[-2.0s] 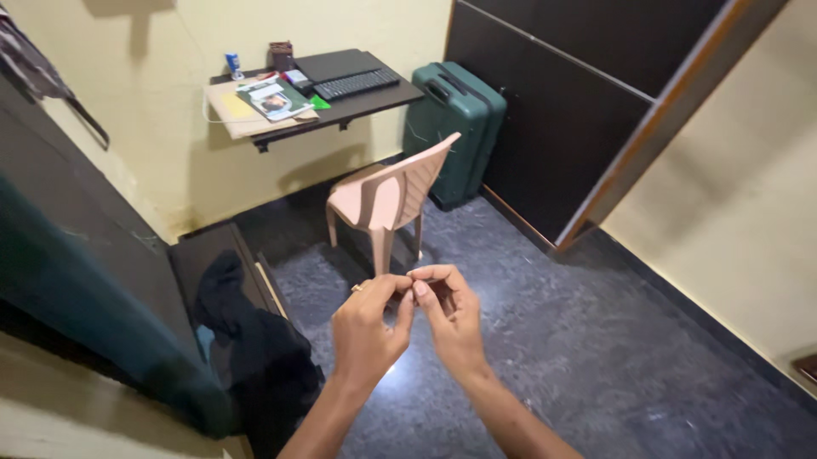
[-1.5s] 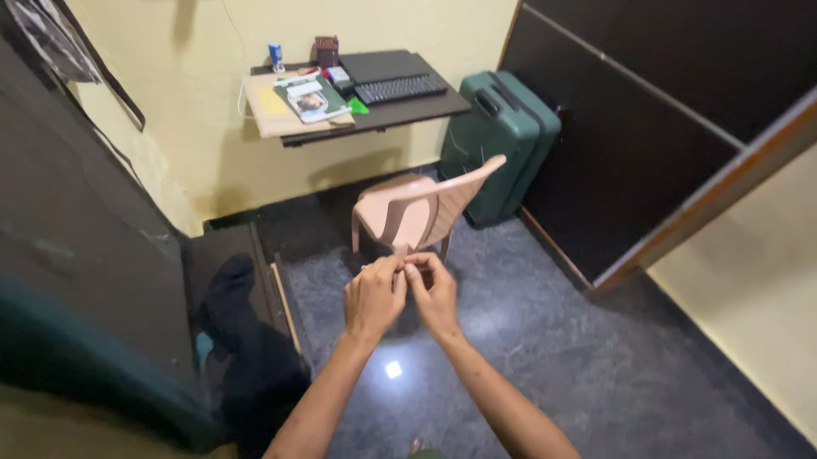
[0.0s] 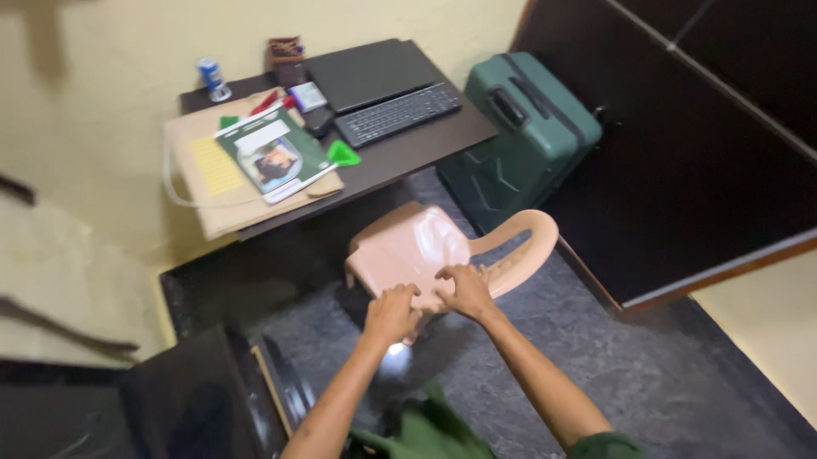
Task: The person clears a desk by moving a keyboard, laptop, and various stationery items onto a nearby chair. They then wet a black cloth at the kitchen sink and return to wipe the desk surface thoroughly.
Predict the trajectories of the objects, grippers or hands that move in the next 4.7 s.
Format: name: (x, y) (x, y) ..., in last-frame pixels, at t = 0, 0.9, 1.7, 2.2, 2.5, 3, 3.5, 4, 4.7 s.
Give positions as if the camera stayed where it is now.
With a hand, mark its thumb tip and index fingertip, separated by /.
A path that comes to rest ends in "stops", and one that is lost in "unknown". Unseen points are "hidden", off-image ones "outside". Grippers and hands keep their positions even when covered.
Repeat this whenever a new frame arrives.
pink plastic chair: (447, 259) (489, 280) (546, 297) stops
black keyboard: (398, 115) (398, 115) (398, 115) (398, 115) (398, 115) (398, 115) (398, 115) (401, 106) (429, 129)
left hand: (417, 314)/(415, 292) (513, 339)/(519, 318) (540, 298)/(542, 291) (406, 250)/(406, 246) (350, 218)/(350, 215) (347, 159)/(347, 155) (361, 131)/(352, 115) (365, 141)/(351, 100) (402, 154)/(392, 114)
right hand: (438, 295)/(438, 279) (537, 321)/(531, 320) (551, 294)/(544, 284) (410, 250)/(404, 242) (355, 217)/(347, 208) (352, 160)/(347, 153) (376, 125)/(369, 119) (406, 149)/(407, 145) (432, 154)/(423, 160)

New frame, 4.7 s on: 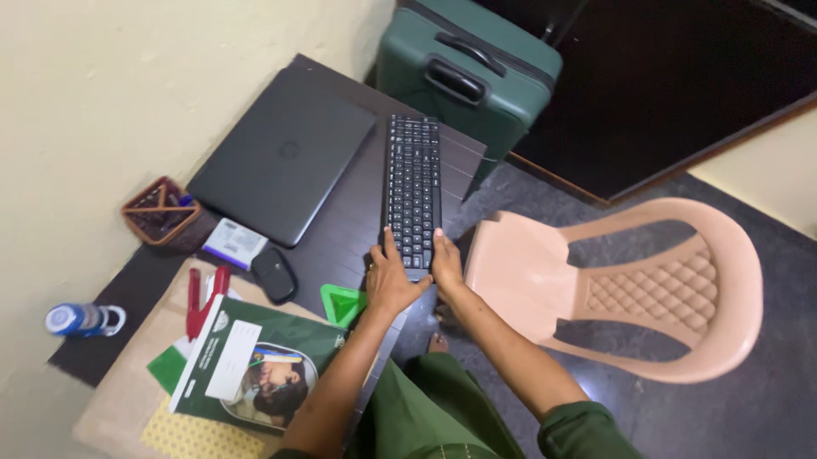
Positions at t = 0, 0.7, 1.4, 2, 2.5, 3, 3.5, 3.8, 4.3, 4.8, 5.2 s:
black keyboard: (412, 194) (554, 255) (546, 277) (528, 281) (528, 266) stops
dark HP laptop: (285, 153) (285, 153) (285, 153) (285, 153) (285, 153) (285, 153) (285, 153) (285, 153) (291, 152) (293, 150) (320, 149)
left hand: (429, 279)/(380, 228) (537, 297)/(532, 272) (530, 314)/(531, 291) (523, 309)/(525, 292) (550, 295)/(554, 283) (470, 283)/(470, 273) (308, 232)/(290, 217) (271, 202)/(240, 184) (243, 171)/(198, 165) (230, 160)/(196, 168) (263, 155)/(248, 178)
right hand: (440, 232)/(425, 235) (579, 288)/(557, 289) (564, 291)/(554, 302) (535, 301)/(539, 298) (547, 278)/(536, 273) (476, 258)/(460, 264) (350, 207)/(337, 216) (334, 196)/(329, 203) (332, 194)/(324, 207) (322, 195)/(327, 202) (349, 161)/(355, 182)

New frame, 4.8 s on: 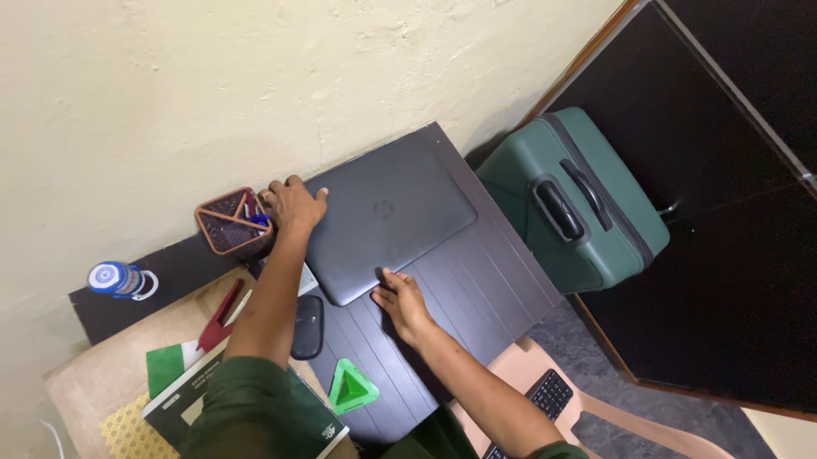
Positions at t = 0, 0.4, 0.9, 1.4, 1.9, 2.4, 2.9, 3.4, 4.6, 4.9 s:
black keyboard: (536, 408) (536, 408) (536, 408) (536, 408) (536, 408) (536, 408) (536, 408) (536, 408) (563, 450) (561, 450)
dark HP laptop: (386, 213) (411, 225) (417, 231) (338, 368) outside outside outside (515, 442) (501, 409) (496, 410)
left hand: (326, 192)/(293, 182) (359, 208)/(332, 216) (358, 282)/(328, 295) outside outside outside outside outside (477, 447)/(464, 423) (472, 447)/(458, 437)
right hand: (389, 269)/(389, 275) (432, 254)/(425, 267) (441, 284)/(446, 273) (391, 425)/(395, 378) outside outside outside outside outside outside

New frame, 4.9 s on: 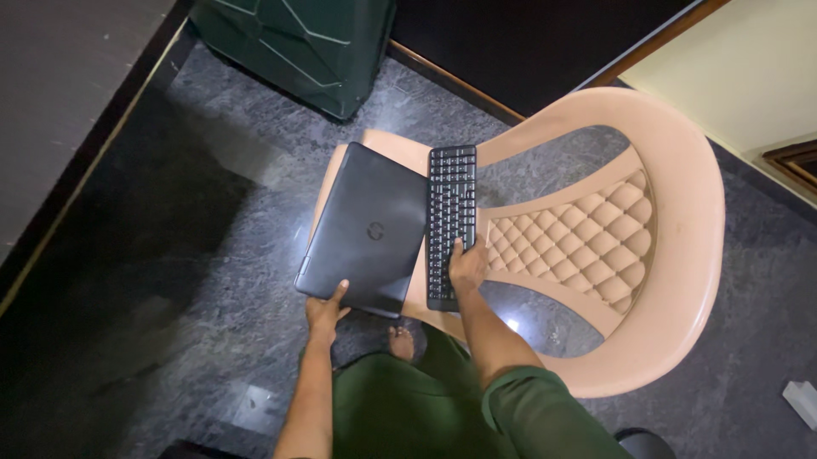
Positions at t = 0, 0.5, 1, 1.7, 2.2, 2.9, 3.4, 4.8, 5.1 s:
black keyboard: (451, 226) (438, 223) (414, 233) stops
dark HP laptop: (368, 231) (367, 230) (348, 232) stops
left hand: (347, 284)/(333, 284) (346, 297)/(339, 310) (296, 296)/(292, 286) outside outside outside outside outside outside
right hand: (458, 240)/(480, 235) (434, 249)/(452, 228) (294, 274)/(279, 273) outside outside outside outside outside outside

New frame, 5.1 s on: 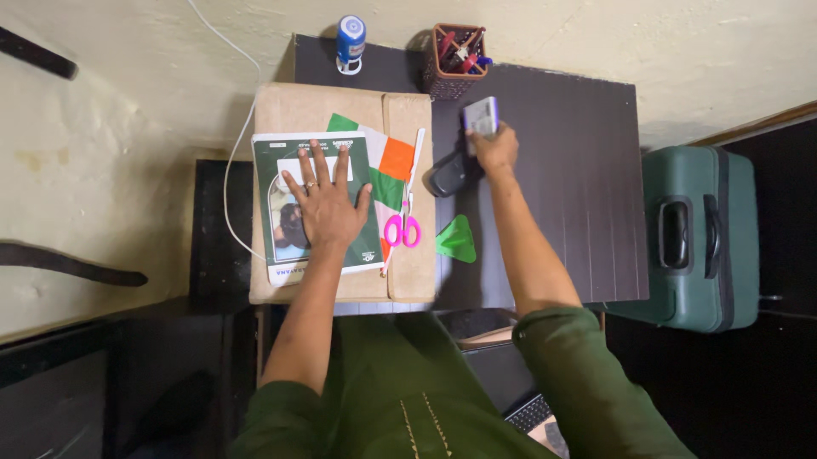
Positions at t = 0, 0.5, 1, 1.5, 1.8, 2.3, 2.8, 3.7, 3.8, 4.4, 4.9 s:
green notebook with photo cover: (317, 204) (315, 204) (312, 206) (313, 209) (312, 205) (314, 207) (326, 210) (329, 223) stops
small white and purple box: (480, 121) (370, 180) (388, 177) stops
pink-handled scissors: (403, 223) (403, 223) (410, 222) (403, 215) (398, 219) (440, 213) (449, 198) (356, 223) stops
small Indian flag: (386, 166) (386, 166) (386, 166) (386, 166) (380, 158) (410, 191) (416, 180) (300, 190) (296, 189) (300, 178) (306, 174)
white charging cable: (227, 198) (227, 198) (227, 198) (227, 198) (227, 198) (227, 198) (227, 198) (145, 211) (149, 207) (103, 130) (231, 146)
left hand: (367, 186)/(342, 146) (353, 190)/(341, 150) (303, 203)/(260, 161) (305, 206)/(268, 162) (305, 206)/(271, 164) (305, 202)/(249, 162) (307, 210)/(264, 165) (268, 296)/(250, 267) (256, 288)/(248, 278) (3, 160)/(10, 151) (329, 234)/(334, 214)
right hand: (467, 134)/(494, 121) (393, 187)/(397, 168) (402, 229)/(425, 195) (391, 221)/(407, 207) (390, 230)/(413, 222) (426, 218)/(436, 208) (430, 200)/(441, 184) (342, 265)/(350, 239) (327, 269)/(331, 239) (316, 260)/(310, 240) (335, 250)/(336, 225)

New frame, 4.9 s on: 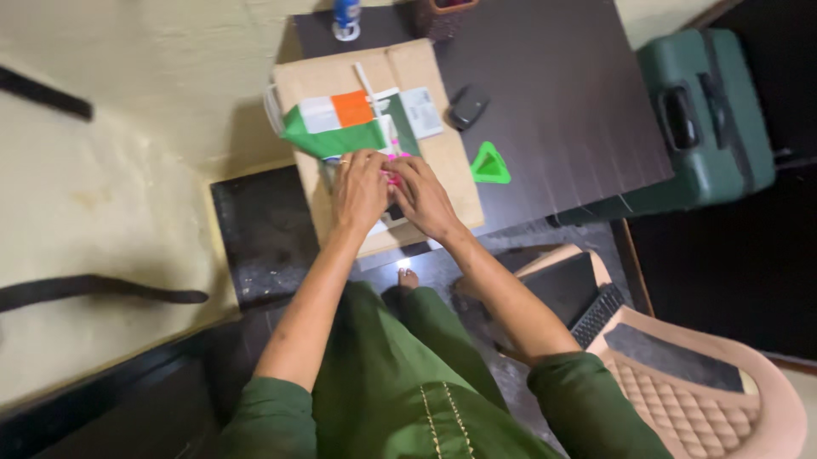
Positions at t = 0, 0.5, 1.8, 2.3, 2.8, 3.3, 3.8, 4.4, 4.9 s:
green triangular plastic funnel: (489, 164) (488, 165) (498, 128) (370, 200) (283, 322) (291, 342) (281, 348) stops
black computer mouse: (466, 107) (466, 107) (476, 92) (309, 216) (229, 386) (255, 362) (242, 364) stops
left hand: (383, 178)/(383, 158) (393, 178)/(381, 146) (486, 105)/(459, 74) (300, 220)/(299, 202) (245, 380)/(239, 377) (268, 359)/(247, 365) (270, 348)/(259, 342) (359, 253)/(349, 242) (343, 182)/(293, 165)
right hand: (394, 188)/(391, 164) (482, 185)/(491, 155) (491, 146)/(497, 110) (363, 198)/(353, 183) (285, 308)/(277, 303) (279, 340)/(288, 314) (286, 340)/(278, 328) (410, 231)/(406, 225) (444, 167)/(457, 139)

